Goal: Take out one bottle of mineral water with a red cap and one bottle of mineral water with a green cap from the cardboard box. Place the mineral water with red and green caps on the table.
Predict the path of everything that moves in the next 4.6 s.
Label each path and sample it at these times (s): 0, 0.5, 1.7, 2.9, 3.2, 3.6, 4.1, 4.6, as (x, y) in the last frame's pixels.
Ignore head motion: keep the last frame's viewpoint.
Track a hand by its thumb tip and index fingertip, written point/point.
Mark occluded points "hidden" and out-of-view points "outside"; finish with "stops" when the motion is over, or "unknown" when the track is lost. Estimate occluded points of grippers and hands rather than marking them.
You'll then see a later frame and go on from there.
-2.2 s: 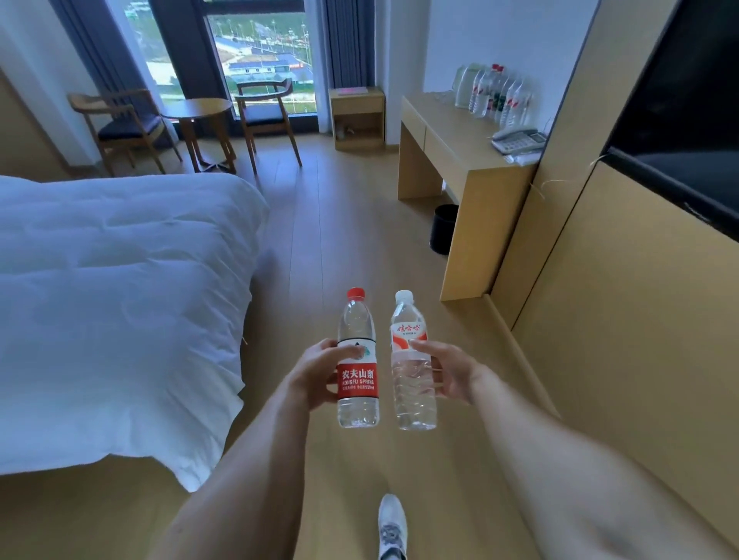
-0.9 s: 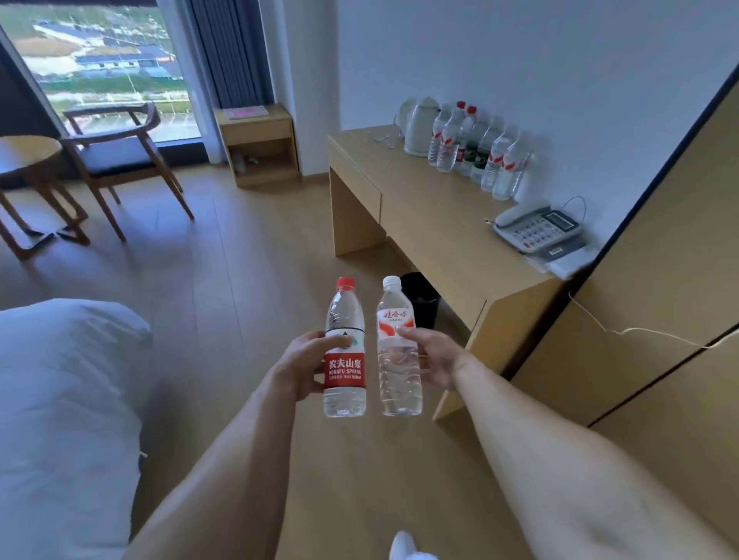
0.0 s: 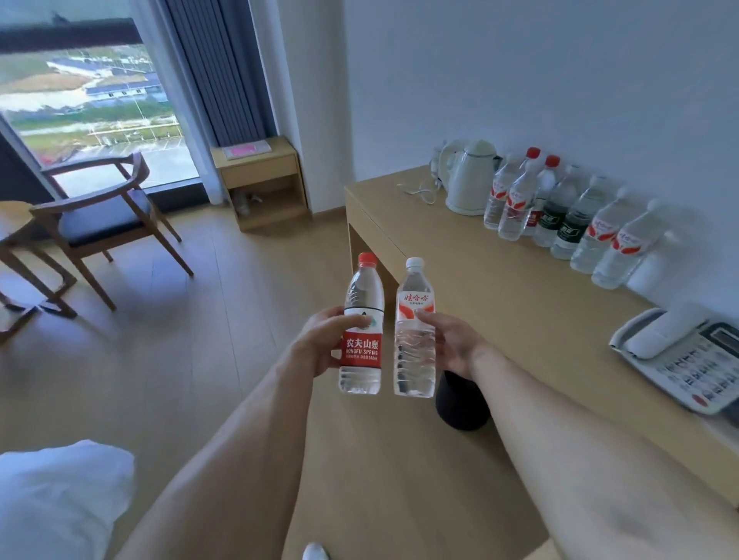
red-capped water bottle with red label: (363, 328) (413, 254) (522, 243) (522, 234) (535, 225) stops
white-capped water bottle with red and white label: (415, 331) (443, 260) (544, 245) (538, 234) (538, 235) (543, 236) (557, 227) (558, 224)
left hand: (372, 324)/(363, 314) (410, 239)/(409, 232) (509, 234)/(528, 211) (537, 194)/(546, 185) (551, 184)/(563, 177) (552, 185)/(566, 175) (554, 183)/(563, 175) (558, 184)/(568, 176)
right hand: (413, 314)/(406, 323) (439, 242)/(444, 248) (528, 242)/(555, 232) (540, 217)/(561, 207) (541, 217)/(564, 207) (550, 217)/(570, 208) (562, 210)/(580, 203) (564, 207)/(585, 194)

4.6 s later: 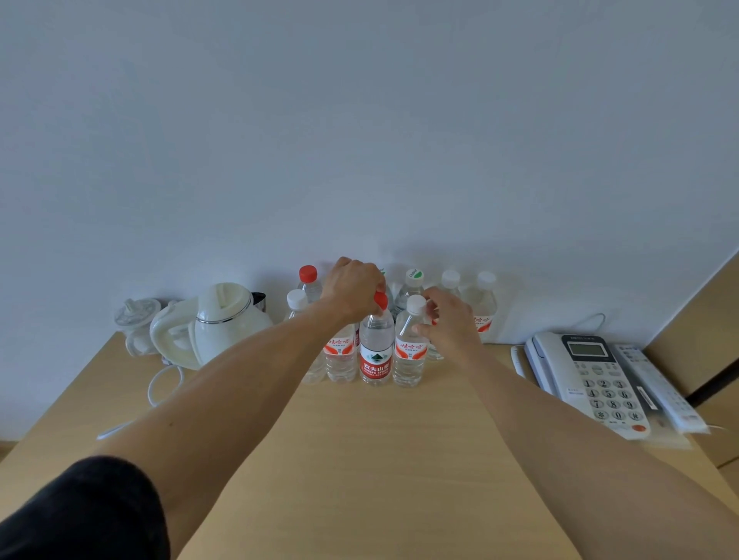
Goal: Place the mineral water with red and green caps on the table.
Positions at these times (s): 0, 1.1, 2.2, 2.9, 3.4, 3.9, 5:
left hand: (383, 304)/(380, 286) (375, 306)/(377, 285) (476, 244)/(470, 227) outside unknown
right hand: (413, 328)/(419, 300) (415, 328)/(418, 294) (548, 286)/(558, 269) outside unknown

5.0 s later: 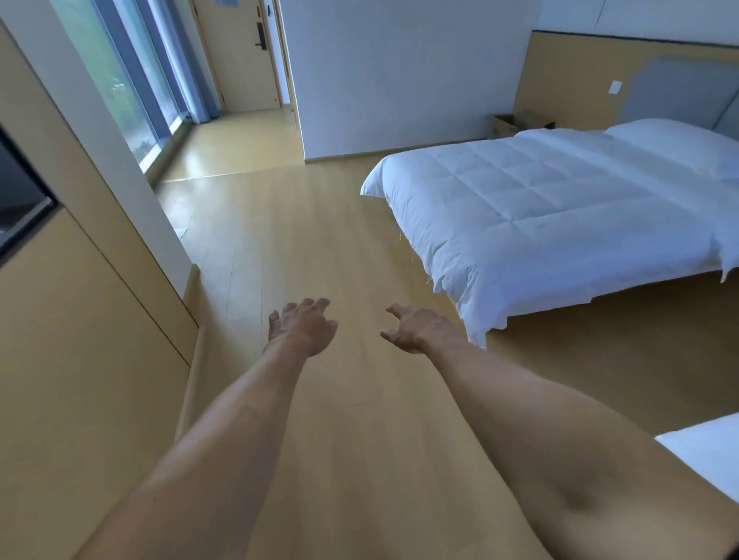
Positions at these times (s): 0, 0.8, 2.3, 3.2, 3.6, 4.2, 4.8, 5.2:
left hand: (333, 316)/(326, 298) (318, 193)/(314, 189) (326, 121)/(326, 119) (327, 100)/(327, 100) (338, 96)/(338, 96) (360, 85)/(363, 86) (395, 80)/(400, 81) (417, 79)/(422, 80)
right hand: (382, 328)/(390, 306) (342, 202)/(347, 194) (338, 122)/(341, 119) (335, 104)/(339, 104) (342, 99)/(345, 100) (361, 90)/(367, 90) (398, 84)/(404, 84) (419, 84)/(426, 84)

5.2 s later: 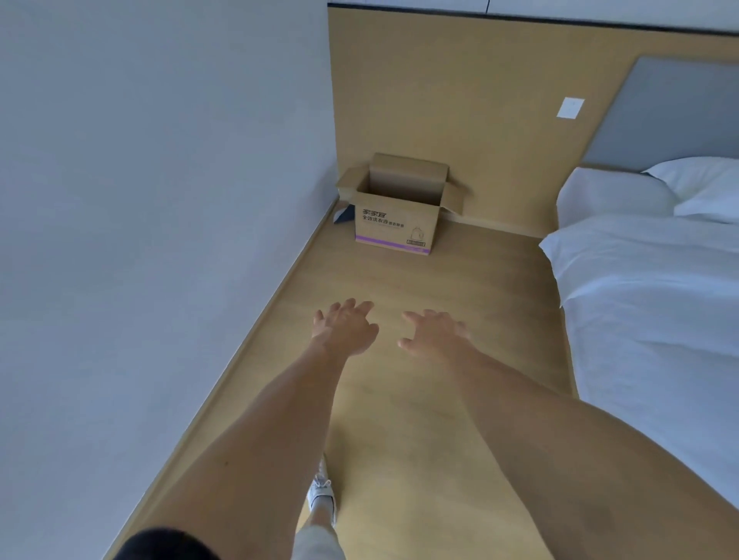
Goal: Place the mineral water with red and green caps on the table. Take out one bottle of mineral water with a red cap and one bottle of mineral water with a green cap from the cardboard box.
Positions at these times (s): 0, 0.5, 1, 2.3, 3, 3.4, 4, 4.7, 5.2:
red-capped water bottle with red label: hidden hidden hidden hidden (369, 195) (369, 195) (370, 202) (391, 210) (389, 221)
green-and-white-capped water bottle with green label: hidden hidden (378, 201) (378, 201) (378, 201) (378, 201) (387, 207) (402, 213) (403, 217)
left hand: (372, 322)/(370, 301) (360, 209)/(364, 201) (379, 165)/(381, 162) (388, 143)/(389, 144) (375, 189)/(373, 187) (372, 199)/(369, 194) (370, 202)/(368, 199) (391, 210)/(391, 209) (387, 223)/(389, 219)
right hand: (400, 339)/(406, 315) (386, 226)/(396, 211) (397, 172)/(405, 165) (400, 142)/(405, 142) (387, 193)/(390, 193) (380, 211)/(383, 206) (385, 215)/(387, 211) (401, 222)/(404, 218) (401, 226)/(404, 222)

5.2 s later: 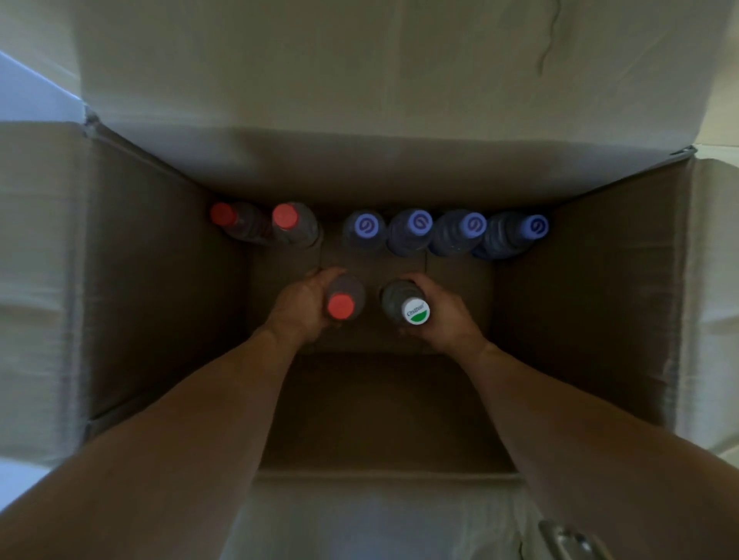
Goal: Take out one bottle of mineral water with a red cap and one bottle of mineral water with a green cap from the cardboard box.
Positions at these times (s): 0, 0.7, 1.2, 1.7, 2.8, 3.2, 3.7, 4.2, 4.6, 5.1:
green-and-white-capped water bottle with green label: (405, 303) (446, 323) hidden hidden hidden hidden hidden hidden hidden hidden
left hand: (338, 325)/(340, 271) (371, 289)/(373, 259) unknown
right hand: (402, 335)/(402, 280) (442, 334)/(431, 293) (705, 205)/(614, 228) unknown

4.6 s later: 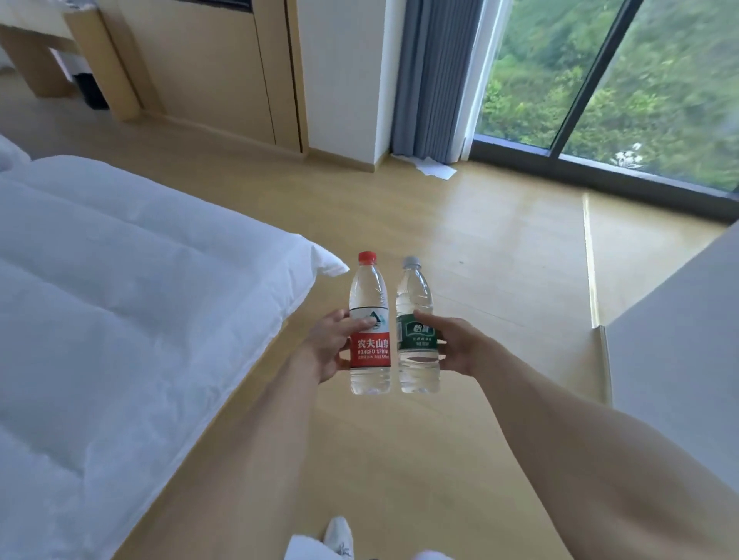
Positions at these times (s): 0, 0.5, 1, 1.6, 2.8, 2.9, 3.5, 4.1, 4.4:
red-capped water bottle with red label: (368, 328) (410, 240) (411, 172) (368, 117) (265, 73) (253, 73) (183, 56) (129, 39) (110, 37)
green-and-white-capped water bottle with green label: (417, 329) (442, 243) (441, 175) (392, 116) (280, 71) (267, 70) (199, 54) (145, 41) (125, 37)
left hand: (376, 322)/(370, 318) (416, 236)/(412, 235) (416, 166)/(407, 169) (371, 111)/(364, 114) (269, 68)/(256, 68) (257, 68)/(245, 69) (186, 51)/(177, 52) (131, 37)/(123, 35) (112, 34)/(103, 34)
right hand: (408, 317)/(409, 329) (436, 231)/(434, 246) (437, 165)/(436, 178) (388, 108)/(389, 119) (278, 66)/(275, 69) (265, 65)/(262, 68) (195, 49)/(195, 53) (142, 36)/(141, 40) (122, 32)/(121, 37)

